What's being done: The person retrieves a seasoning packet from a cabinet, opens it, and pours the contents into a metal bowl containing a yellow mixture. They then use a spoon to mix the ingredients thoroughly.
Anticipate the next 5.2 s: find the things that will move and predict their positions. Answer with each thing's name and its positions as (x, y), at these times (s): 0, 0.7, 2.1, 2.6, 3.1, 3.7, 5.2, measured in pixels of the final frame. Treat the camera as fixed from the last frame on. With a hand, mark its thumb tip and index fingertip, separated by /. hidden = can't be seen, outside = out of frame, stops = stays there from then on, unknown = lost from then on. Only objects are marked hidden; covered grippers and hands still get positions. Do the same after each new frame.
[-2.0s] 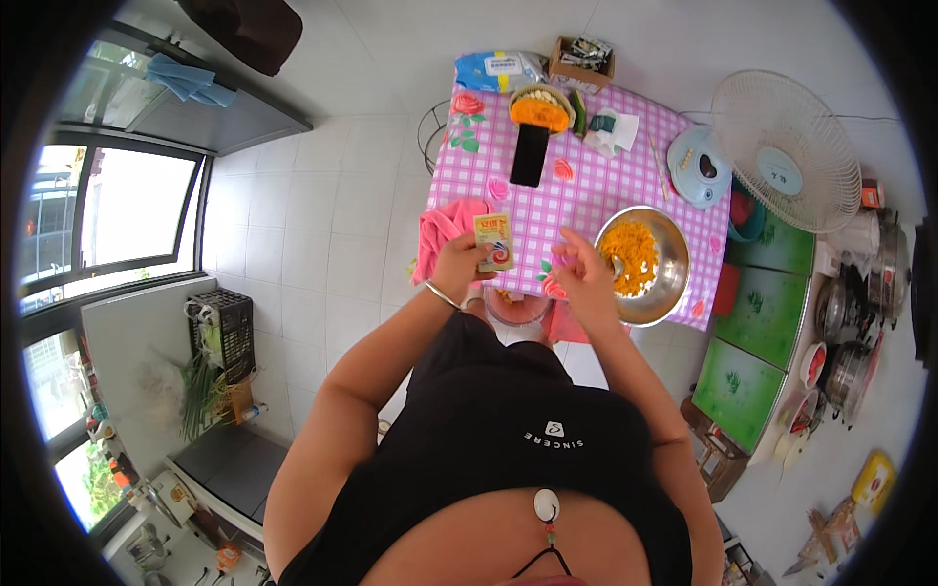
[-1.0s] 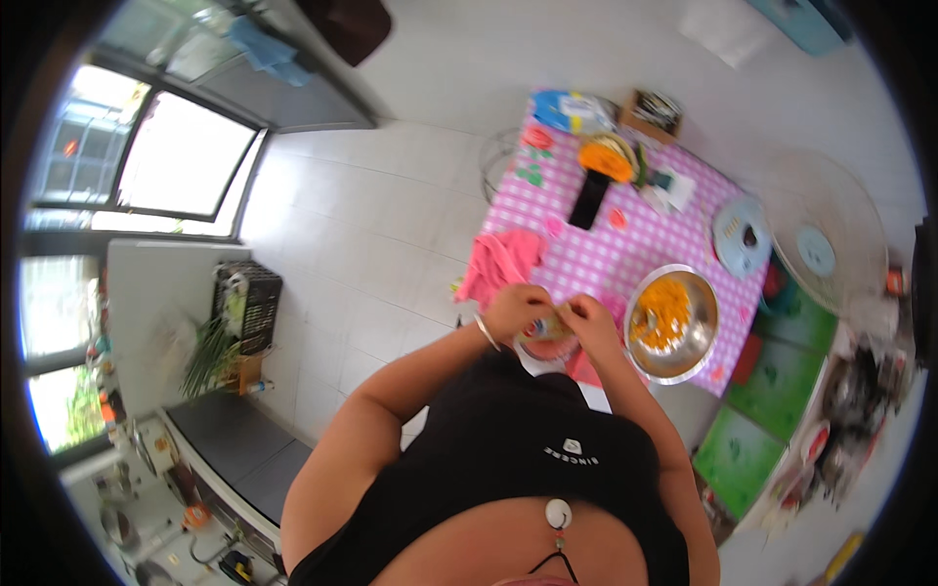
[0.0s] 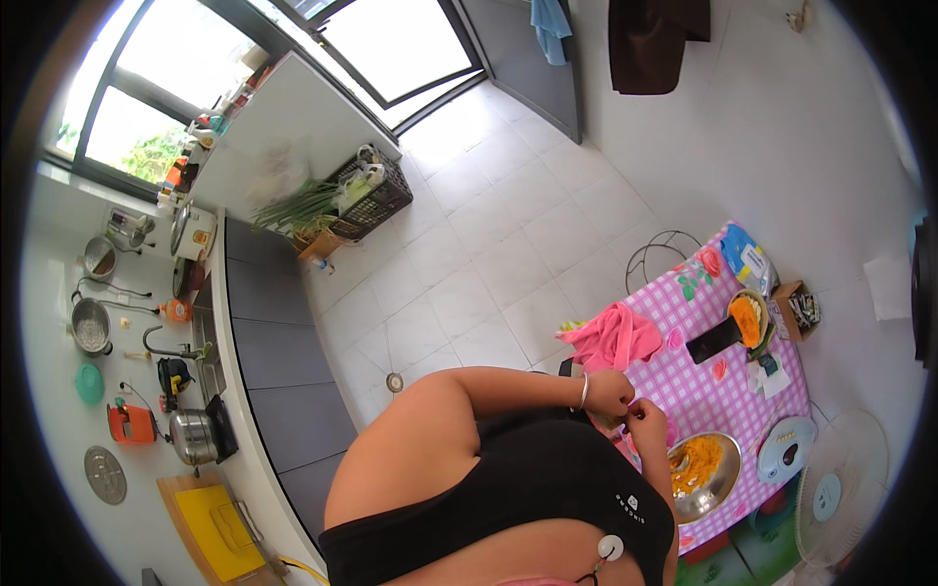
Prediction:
yellow seasoning packet: (613, 420) hidden (606, 433) (595, 427) (594, 426) (600, 430) (615, 416)
right hand: (627, 413)/(627, 414) (618, 417)/(619, 419) (613, 424)/(618, 423) (602, 421)/(607, 419) (603, 420)/(607, 418) (611, 421)/(612, 421) (638, 412)/(637, 410)

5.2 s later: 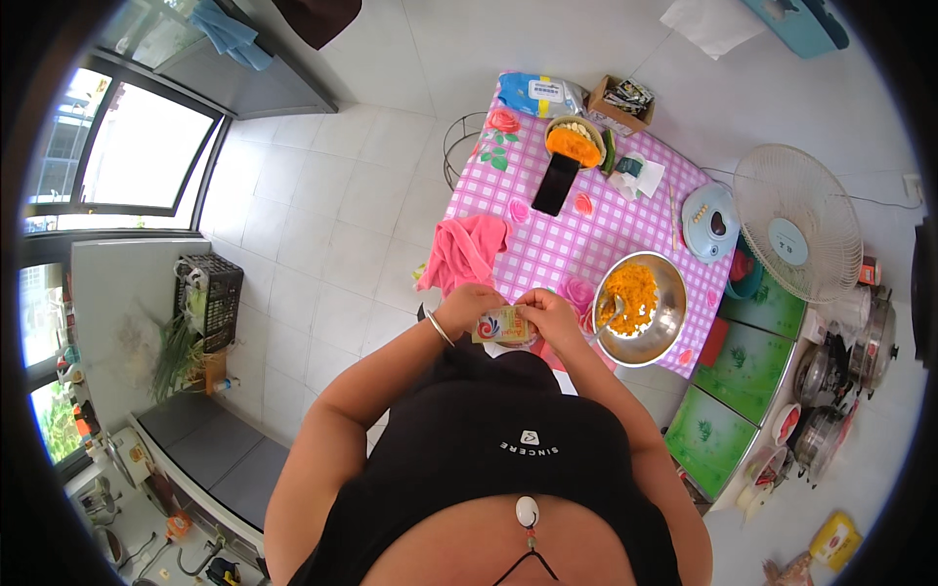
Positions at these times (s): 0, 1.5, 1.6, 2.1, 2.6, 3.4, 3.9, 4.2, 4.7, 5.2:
yellow seasoning packet: (501, 325) (499, 344) (495, 343) (495, 328) (502, 324) (494, 336) (495, 339) (489, 336) (489, 331) (509, 326)
left hand: (500, 302)/(504, 306) (508, 325)/(505, 326) (506, 323)/(504, 325) (500, 311)/(501, 315) (507, 304)/(510, 309) (508, 321)/(502, 324) (511, 325)/(506, 323) (506, 321)/(503, 325) (507, 325)/(503, 325) (516, 336)/(511, 336)
right hand: (519, 307)/(517, 304) (516, 330)/(516, 325) (513, 329)/(513, 323) (513, 314)/(515, 311) (523, 311)/(523, 309) (514, 331)/(513, 325) (513, 334)/(514, 328) (512, 330)/(514, 326) (515, 326)/(516, 326) (525, 325)/(528, 329)

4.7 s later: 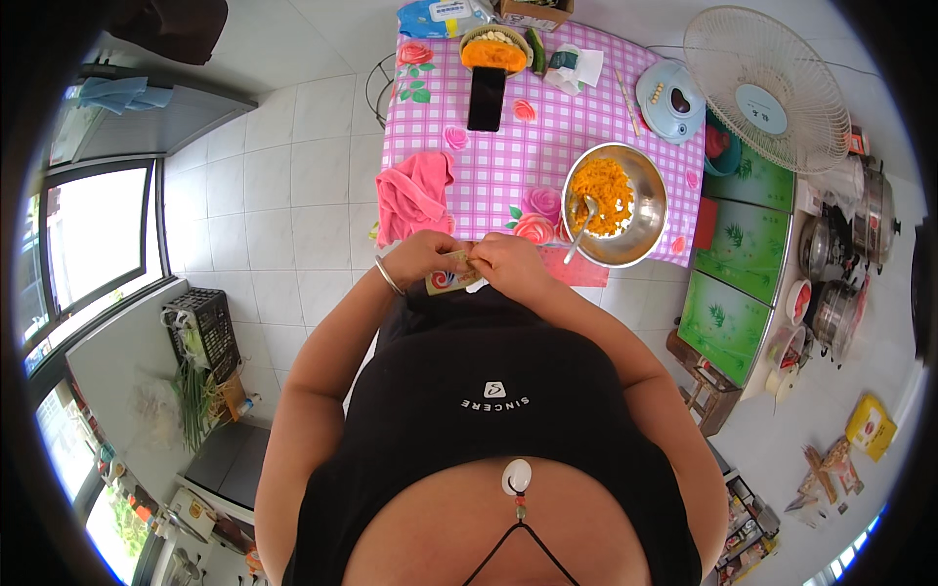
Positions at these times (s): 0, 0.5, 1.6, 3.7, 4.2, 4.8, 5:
yellow seasoning packet: (451, 274) (473, 263) (482, 220) (685, 210) (640, 215) (658, 217) (670, 220)
left hand: (467, 263)/(466, 264) (483, 270)/(479, 272) (483, 227)/(485, 219) (440, 186)/(440, 157) stops
right hand: (476, 262)/(478, 261) (488, 257)/(493, 260) (503, 271)/(504, 261) (689, 220)/(689, 217) (637, 225)/(638, 220) (652, 227)/(652, 223) (661, 229)/(661, 225)

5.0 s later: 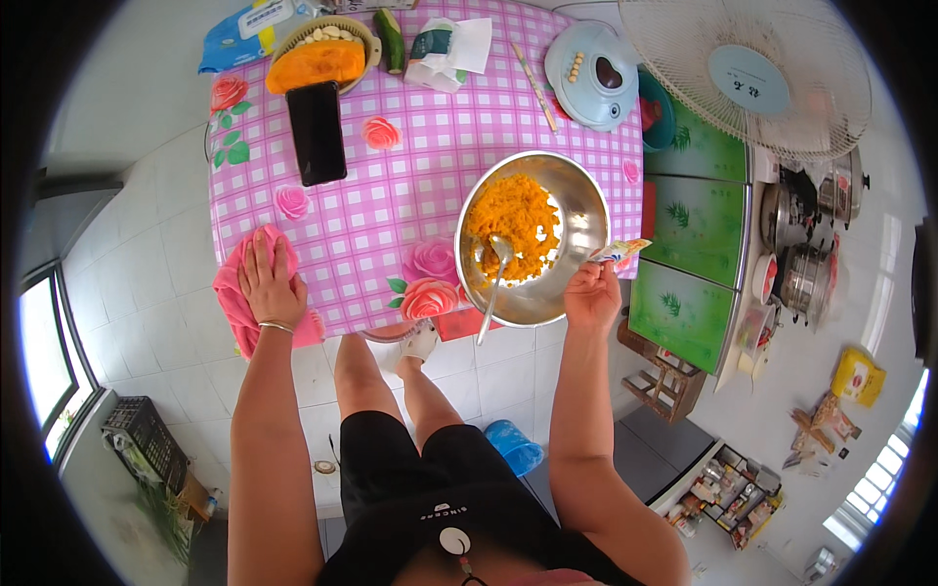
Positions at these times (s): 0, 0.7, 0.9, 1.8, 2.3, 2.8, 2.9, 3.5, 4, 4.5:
yellow seasoning packet: (619, 252) (579, 258) (570, 254) (564, 247) (558, 239) (555, 237) (552, 241) (555, 242) (557, 248) (552, 238)
right hand: (607, 266)/(606, 260) (571, 273)/(572, 272) (567, 271)/(568, 270) (566, 261)/(566, 260) (565, 251)/(565, 249) (565, 250)/(566, 245) (559, 249)/(560, 244) (564, 250)/(565, 245) (565, 259)/(566, 256) (558, 251)/(560, 247)

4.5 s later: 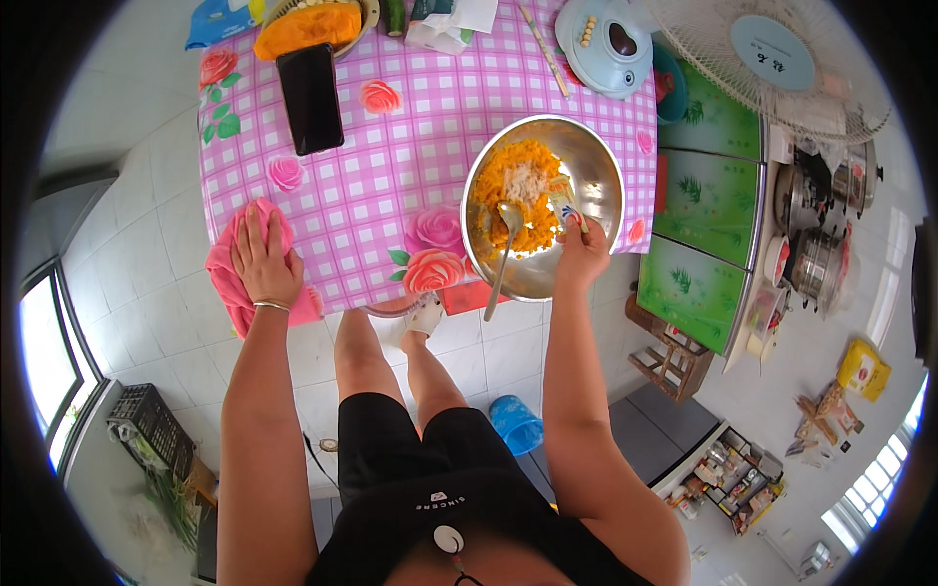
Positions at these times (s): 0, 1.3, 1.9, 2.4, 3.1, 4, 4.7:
yellow seasoning packet: (564, 207) (592, 217) (566, 211) (592, 224) (558, 129) (412, 39) (425, 47)
right hand: (572, 220)/(573, 216) (588, 229)/(591, 224) (575, 225)/(575, 221) (581, 233)/(582, 237) (546, 141)/(552, 134) (406, 57)/(403, 63) (422, 55)/(415, 70)

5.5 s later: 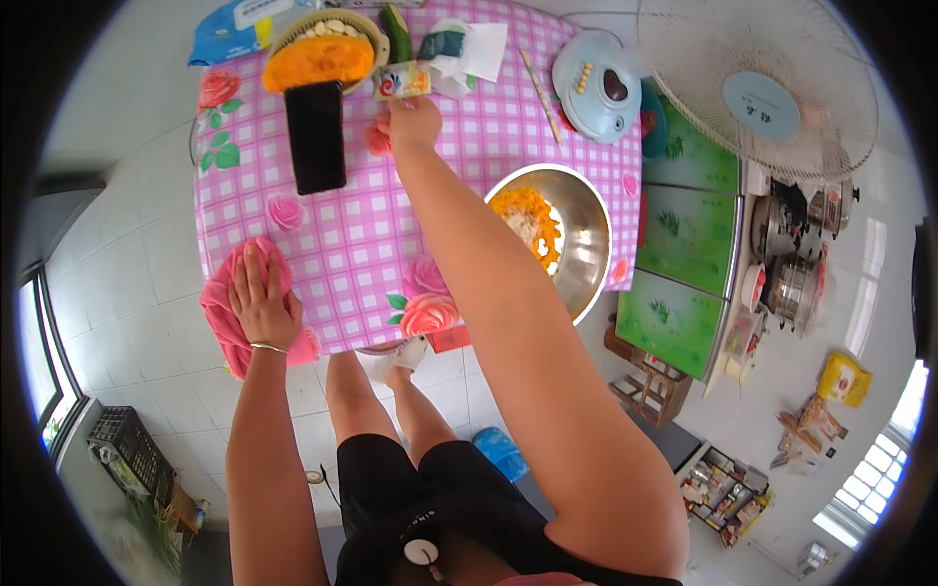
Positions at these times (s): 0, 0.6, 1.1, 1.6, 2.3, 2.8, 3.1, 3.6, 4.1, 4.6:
metal spoon: (511, 306) (511, 306) (511, 306) (537, 281) (541, 262) (558, 239) (528, 278) (546, 262) (553, 240) (571, 262)
right hand: (397, 102)/(398, 100) (368, 204)/(365, 200) (606, 261)/(603, 254) (522, 328)/(534, 297) (540, 301)/(543, 274) (549, 285)/(553, 254) (528, 317)/(527, 289) (541, 303)/(545, 273) (542, 275)/(548, 245) (561, 304)/(565, 277)

